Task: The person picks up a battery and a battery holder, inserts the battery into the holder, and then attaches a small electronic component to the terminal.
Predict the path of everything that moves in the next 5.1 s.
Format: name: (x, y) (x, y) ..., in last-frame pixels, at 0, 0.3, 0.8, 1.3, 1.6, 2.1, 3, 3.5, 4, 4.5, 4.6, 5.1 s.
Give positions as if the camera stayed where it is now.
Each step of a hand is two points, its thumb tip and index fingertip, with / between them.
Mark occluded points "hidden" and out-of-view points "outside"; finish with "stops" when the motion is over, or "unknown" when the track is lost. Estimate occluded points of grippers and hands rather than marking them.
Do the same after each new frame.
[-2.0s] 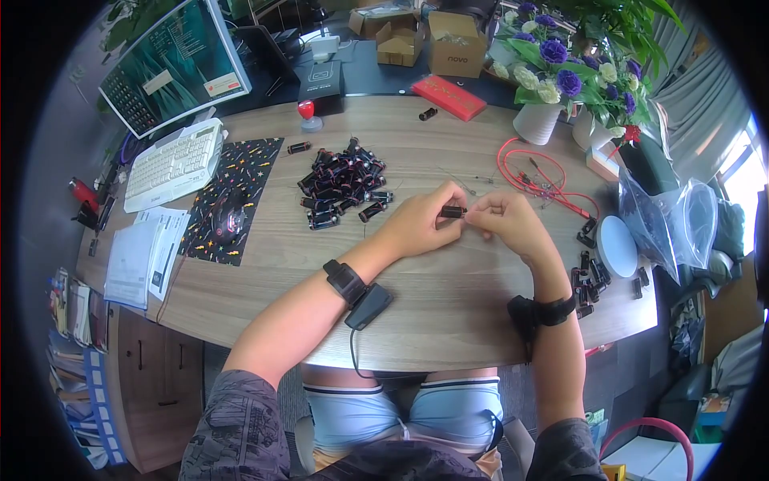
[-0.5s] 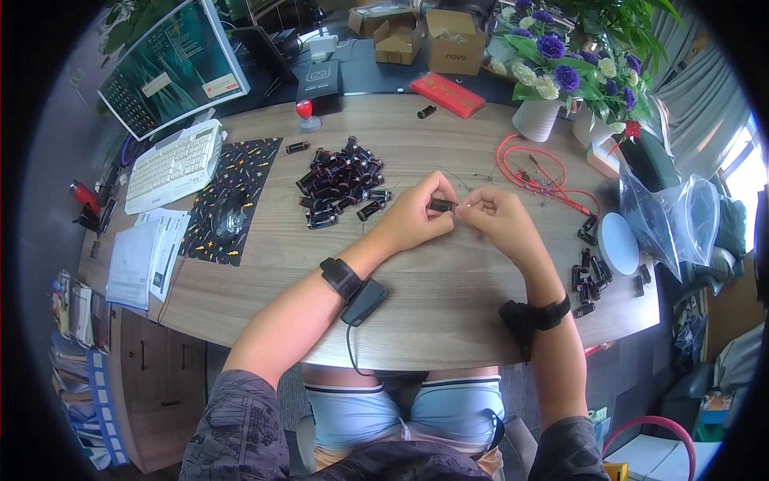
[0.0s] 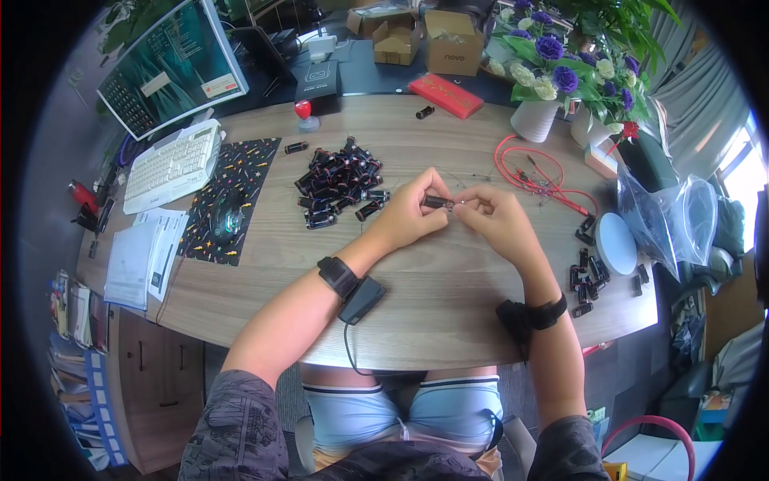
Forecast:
left hand: (446, 215)/(446, 196) (449, 214)/(447, 196) (452, 210)/(440, 206) (450, 210)/(439, 205) (449, 208)/(438, 203) (452, 208)/(441, 202) (453, 216)/(442, 206) (452, 216)/(440, 209) (451, 219)/(434, 215) stops

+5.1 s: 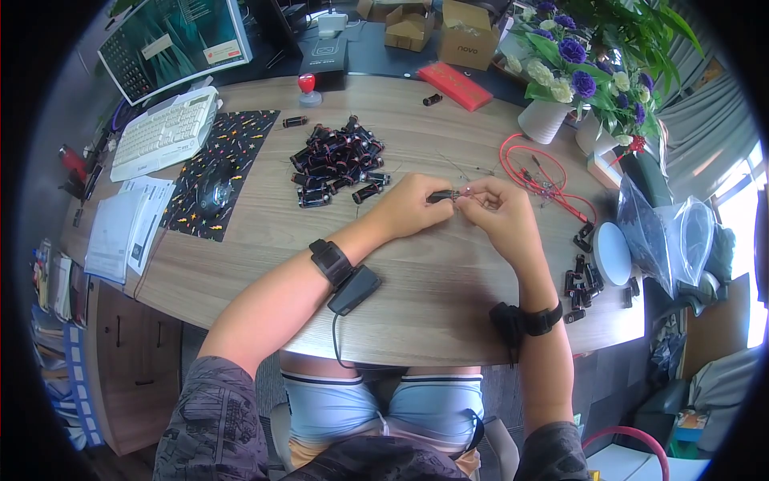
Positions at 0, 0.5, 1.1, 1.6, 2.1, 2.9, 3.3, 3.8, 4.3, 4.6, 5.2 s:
black battery holder: (442, 196) (441, 193) (441, 193) (443, 188) (441, 189) (448, 189) (447, 181) (449, 192) stops
small electronic component with wire leads: (461, 194) (460, 191) (458, 192) (463, 186) (464, 186) (470, 183) (466, 178) (467, 181) (461, 190) stops
left hand: (452, 208)/(438, 207) (447, 202)/(440, 207) (446, 203)/(433, 209) (454, 195)/(438, 204) (457, 193)/(436, 201) (453, 193)/(444, 204) (450, 185)/(443, 199) (449, 181)/(443, 204) (465, 213)/(453, 207) (466, 209)/(451, 206) (453, 199)/(449, 199)
right hand: (460, 202)/(463, 195) (464, 197)/(461, 192) (466, 194)/(457, 196) (474, 181)/(462, 191) (512, 163)/(502, 166) (485, 180)/(478, 183) (478, 187)/(479, 178) (478, 181)/(474, 180) (469, 189)/(468, 187) (470, 190)/(469, 184) (466, 196)/(468, 189)

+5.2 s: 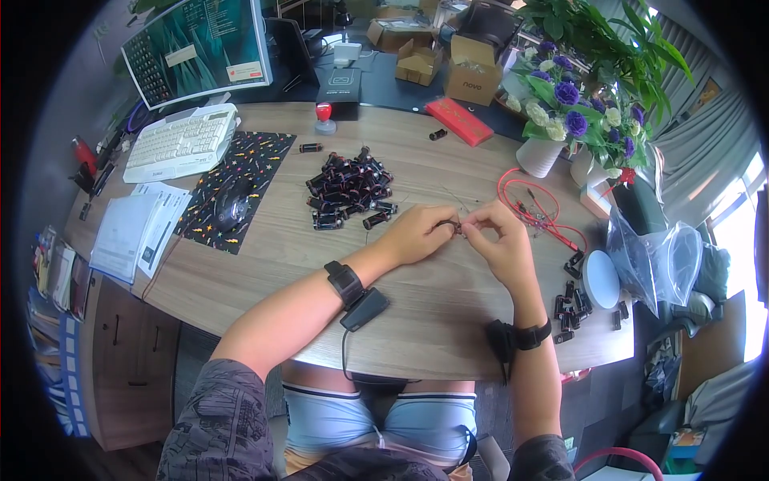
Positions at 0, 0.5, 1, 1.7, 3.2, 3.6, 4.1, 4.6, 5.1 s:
left hand: (454, 229)/(450, 229) (457, 232)/(450, 233) (461, 238)/(458, 224) (463, 240)/(459, 223) (461, 230)/(448, 216) (463, 233)/(450, 220) (462, 234)/(451, 222) (460, 228)/(457, 215) (460, 232)/(463, 218)

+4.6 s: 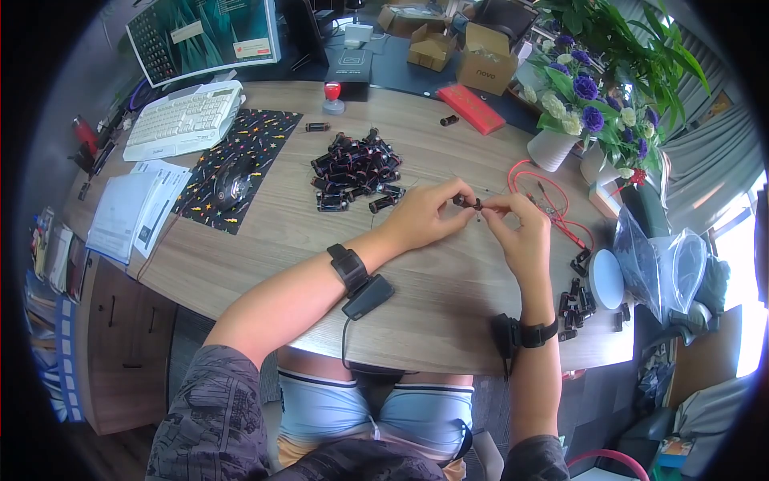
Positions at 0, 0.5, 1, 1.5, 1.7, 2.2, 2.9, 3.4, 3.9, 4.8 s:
left hand: (471, 217)/(468, 203) (471, 220)/(474, 206) (469, 213)/(470, 202) (469, 216)/(465, 210) (470, 214)/(467, 210) (467, 209)/(469, 206) (464, 205)/(464, 203) (465, 207)/(467, 203) (466, 210)/(464, 210) (462, 201)/(461, 199)
right hand: (488, 215)/(491, 203) (486, 220)/(487, 201) (481, 216)/(484, 199) (477, 217)/(482, 203) (479, 217)/(483, 203) (477, 218)/(479, 197) (480, 218)/(478, 195) (479, 216)/(478, 198) (473, 224)/(473, 202) (479, 214)/(475, 198)

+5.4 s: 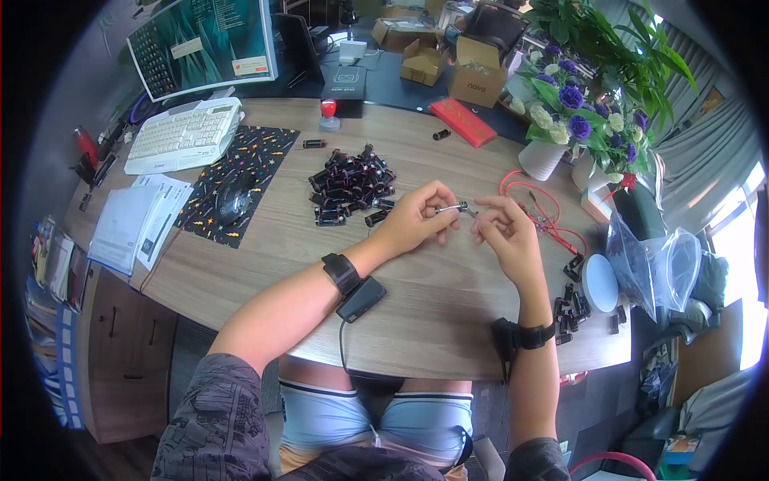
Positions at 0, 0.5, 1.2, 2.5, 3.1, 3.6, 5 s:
black battery holder: (452, 208) (452, 200) (466, 231) (457, 219) stops
small electronic component with wire leads: (471, 212) (477, 204) (482, 227) (475, 219) stops
left hand: (454, 215)/(453, 209) (452, 204)/(450, 202) (466, 241)/(466, 234) (460, 232)/(456, 221) stops
right hand: (480, 223)/(477, 201) (496, 214)/(492, 206) (495, 210)/(483, 206) (482, 225)/(484, 219) stops

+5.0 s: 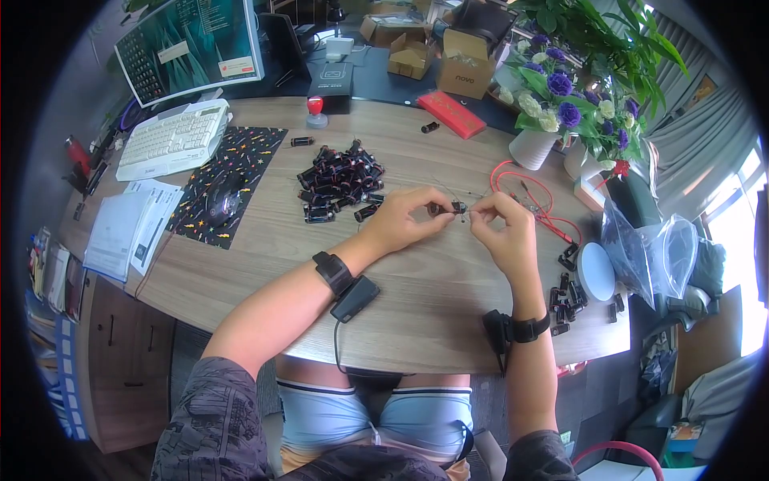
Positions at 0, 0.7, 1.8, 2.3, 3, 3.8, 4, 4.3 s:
left hand: (450, 222)/(449, 210) (451, 224)/(452, 212) (447, 215)/(448, 200) (450, 215)/(448, 205) (445, 211)/(440, 207) (442, 206)/(438, 204) stops
right hand: (475, 219)/(477, 212) (473, 220)/(476, 214) (464, 218)/(467, 209) (462, 219)/(460, 198) stops

